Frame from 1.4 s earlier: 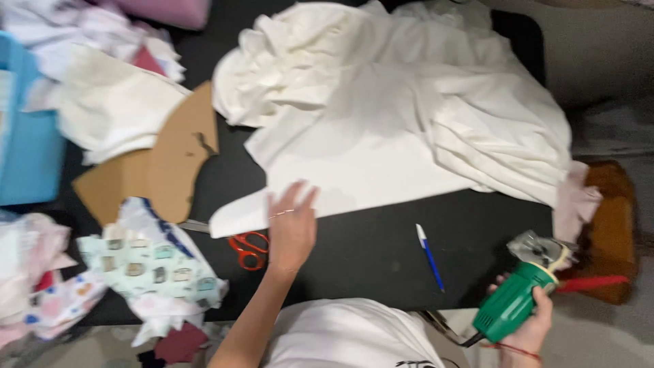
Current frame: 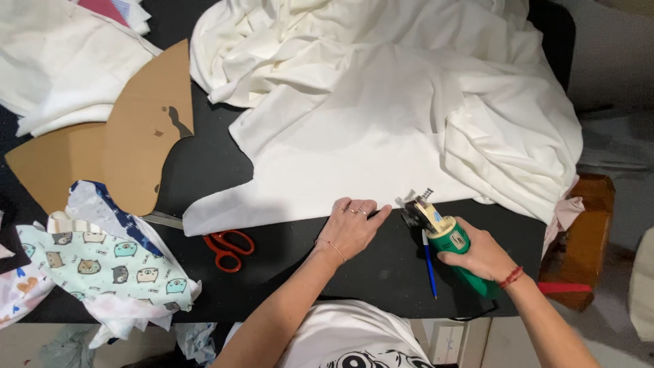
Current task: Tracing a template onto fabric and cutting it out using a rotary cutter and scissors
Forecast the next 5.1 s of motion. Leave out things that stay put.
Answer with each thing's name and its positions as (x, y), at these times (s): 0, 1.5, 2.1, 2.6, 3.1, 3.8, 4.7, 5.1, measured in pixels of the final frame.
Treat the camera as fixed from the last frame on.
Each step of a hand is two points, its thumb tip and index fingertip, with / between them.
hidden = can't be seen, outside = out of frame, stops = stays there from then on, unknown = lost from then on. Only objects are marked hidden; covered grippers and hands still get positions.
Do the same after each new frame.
green electric rotary cutter: (450, 240) (389, 159) (359, 141) (325, 136) (284, 147) (390, 278) (363, 245) (359, 225)
left hand: (378, 220)/(387, 208) (376, 218)/(383, 208) (376, 218)/(382, 208) (376, 217)/(381, 207) (373, 217)/(379, 209) (308, 246)/(306, 220) (312, 242)/(312, 220) (310, 241)/(308, 221)
right hand: (435, 259)/(446, 225) (383, 185)/(378, 150) (361, 170)/(346, 133) (332, 160)/(317, 130) (294, 173)/(274, 142) (378, 291)/(383, 262) (338, 261)/(360, 230) (338, 249)/(353, 210)

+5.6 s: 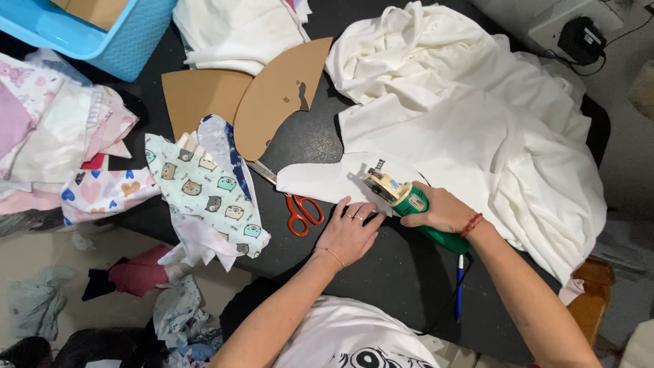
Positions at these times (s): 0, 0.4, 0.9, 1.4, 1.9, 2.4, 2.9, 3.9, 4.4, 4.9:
green electric rotary cutter: (412, 204) (394, 194) (382, 220) (367, 209) (354, 198) (342, 186) (334, 186) (424, 273) (505, 317) (501, 307)
curved white fabric piece: hidden hidden (407, 183) (407, 183) (407, 183) (407, 183) (407, 183) (407, 183) (414, 192) (366, 245)
white fabric offcut strip: hidden hidden (334, 183) (327, 175) (320, 175) (317, 170) (318, 167) (323, 163) (307, 163) (307, 163)
left hand: (377, 228)/(382, 213) (367, 224)/(371, 218) (319, 196)/(325, 191) (315, 193)/(322, 190) (310, 192)/(317, 190) (304, 182)/(311, 181) (302, 177)/(306, 177) (309, 153)/(311, 157) (365, 180)/(357, 173) (307, 262)/(297, 255)
right hand: (395, 225)/(404, 197) (377, 216)/(387, 188) (358, 230)/(378, 211) (340, 213)/(366, 205) (326, 193)/(349, 202) (325, 166)/(341, 189) (324, 166)/(331, 193) (406, 265)/(433, 266) (482, 310)/(518, 323) (478, 302)/(515, 305)

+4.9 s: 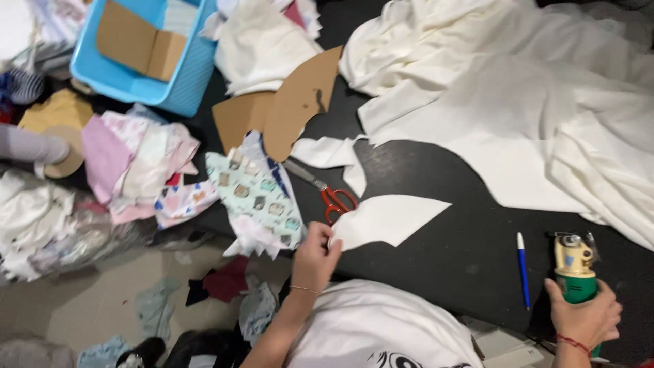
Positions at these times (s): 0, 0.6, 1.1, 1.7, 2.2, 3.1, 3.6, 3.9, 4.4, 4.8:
curved white fabric piece: (390, 218) (372, 220) (372, 220) (372, 220) (372, 220) (397, 195) (394, 217) (372, 211) (247, 164) (119, 94)
mint cat-print fabric piece: (255, 199) (264, 198) (255, 197) (373, 234) (395, 226) (385, 222) (392, 239) (388, 236) (273, 188) (146, 110)
left hand: (339, 241)/(330, 234) (222, 169)/(206, 167) (220, 172)/(207, 173) (364, 241)/(365, 211) (359, 238)/(350, 227) (333, 240)/(325, 234) (379, 224)/(391, 205) (345, 242)/(352, 232) (254, 192)/(242, 169) (115, 102)/(129, 109)
right hand: (549, 283)/(600, 285) (463, 231)/(480, 208) (408, 227)/(415, 205) (378, 223)/(377, 213) (419, 213)/(418, 203) (427, 209)/(443, 204) (426, 236)/(422, 227) (419, 208)/(418, 205) (279, 213)/(281, 197) (256, 175)/(258, 159)

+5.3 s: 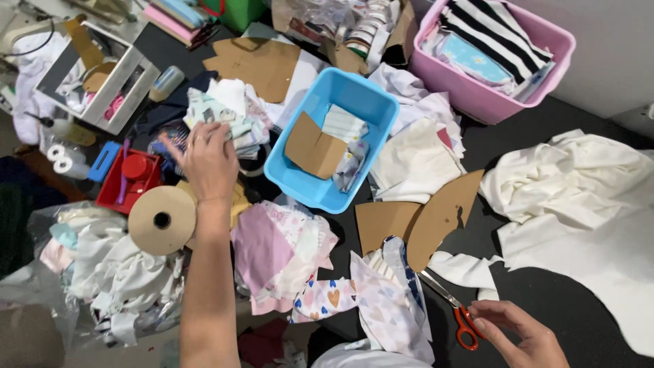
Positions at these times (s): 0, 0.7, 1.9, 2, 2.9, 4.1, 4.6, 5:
large white fabric: (577, 220) (577, 220) (597, 227) (598, 226) outside outside outside outside
mint cat-print fabric piece: (227, 121) (213, 129) stops
left hand: (221, 138)/(229, 128) (331, 194)/(318, 162) (577, 288)/(561, 281) (571, 293)/(552, 283) outside outside outside (523, 354)/(510, 355)
right hand: (477, 320)/(471, 309) (516, 350)/(508, 337) outside outside outside unknown

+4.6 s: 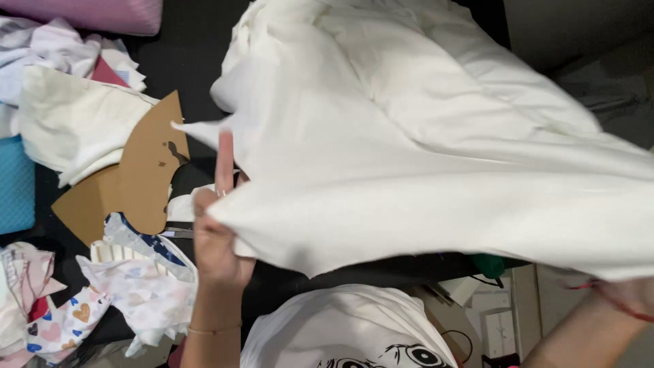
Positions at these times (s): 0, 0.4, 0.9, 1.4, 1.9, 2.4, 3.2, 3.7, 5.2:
green electric rotary cutter: (488, 266) (488, 266) (488, 266) (488, 266) (474, 229) (492, 238) stops
large white fabric: (409, 148) (383, 161) (378, 114) (371, 128) stops
white fabric offcut strip: (182, 208) (182, 208) (182, 208) (182, 208) (182, 208) (182, 208) (132, 201) outside hidden
tiny white fabric scrap: (340, 248) (340, 248) (340, 248) (340, 248) (337, 252) (242, 240) hidden hidden hidden
blue and white pen: (425, 234) (425, 234) (425, 234) (425, 234) (425, 234) (425, 240) (426, 227) (358, 225) (470, 216)
left hand: (212, 204)/(228, 191) (263, 256)/(259, 262) (257, 193)/(263, 183) (295, 219)/(292, 216) (342, 252)/(333, 239) (242, 238)/(232, 243) (144, 202)/(134, 209) outside (284, 224)/(275, 228)
right hand: outside (569, 247)/(566, 242) (499, 136)/(507, 139) (455, 222)/(481, 207) (457, 229)/(483, 211) (428, 253)/(430, 243) (420, 225)/(415, 222) (354, 220)/(351, 220) (457, 199)/(457, 209)

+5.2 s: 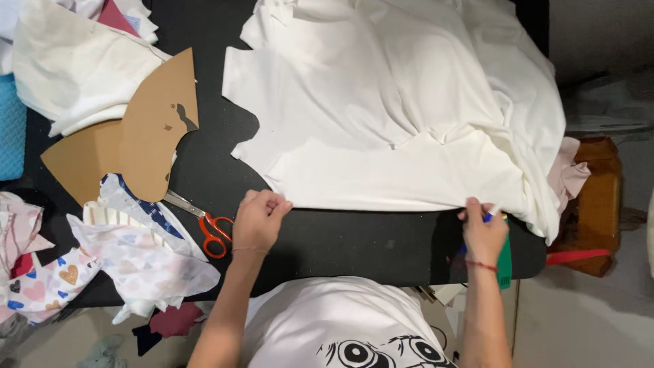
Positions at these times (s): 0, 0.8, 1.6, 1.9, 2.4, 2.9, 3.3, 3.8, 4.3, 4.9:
large white fabric: (393, 112) (401, 126) (392, 118) (391, 111) (399, 118) (405, 121) (404, 123) (410, 112) stops
blue and white pen: (484, 220) (438, 196) (460, 164) (436, 146) (472, 242) (474, 224) (482, 232) (473, 216) (422, 196) (446, 192)
curved cardboard template: (157, 123) (157, 123) (157, 123) (157, 123) (157, 123) (157, 123) (157, 123) (157, 123) (161, 107) (349, 194)
left hand: (291, 204)/(281, 207) (247, 144)/(231, 138) (305, 183)/(296, 178) (294, 169)/(287, 163) (297, 165)/(289, 157) (298, 167)/(295, 160) (298, 169)/(298, 158) (357, 204)/(356, 175) (181, 156)/(112, 135) (300, 187)/(300, 167)
right hand: (471, 201)/(469, 210) (436, 200)/(424, 180) (444, 163)/(446, 157) (427, 146)/(429, 141) (461, 229)/(456, 225) (459, 208)/(462, 213) (460, 226)/(464, 233) (484, 203)/(460, 190) (403, 184)/(413, 190) (430, 189)/(429, 164)

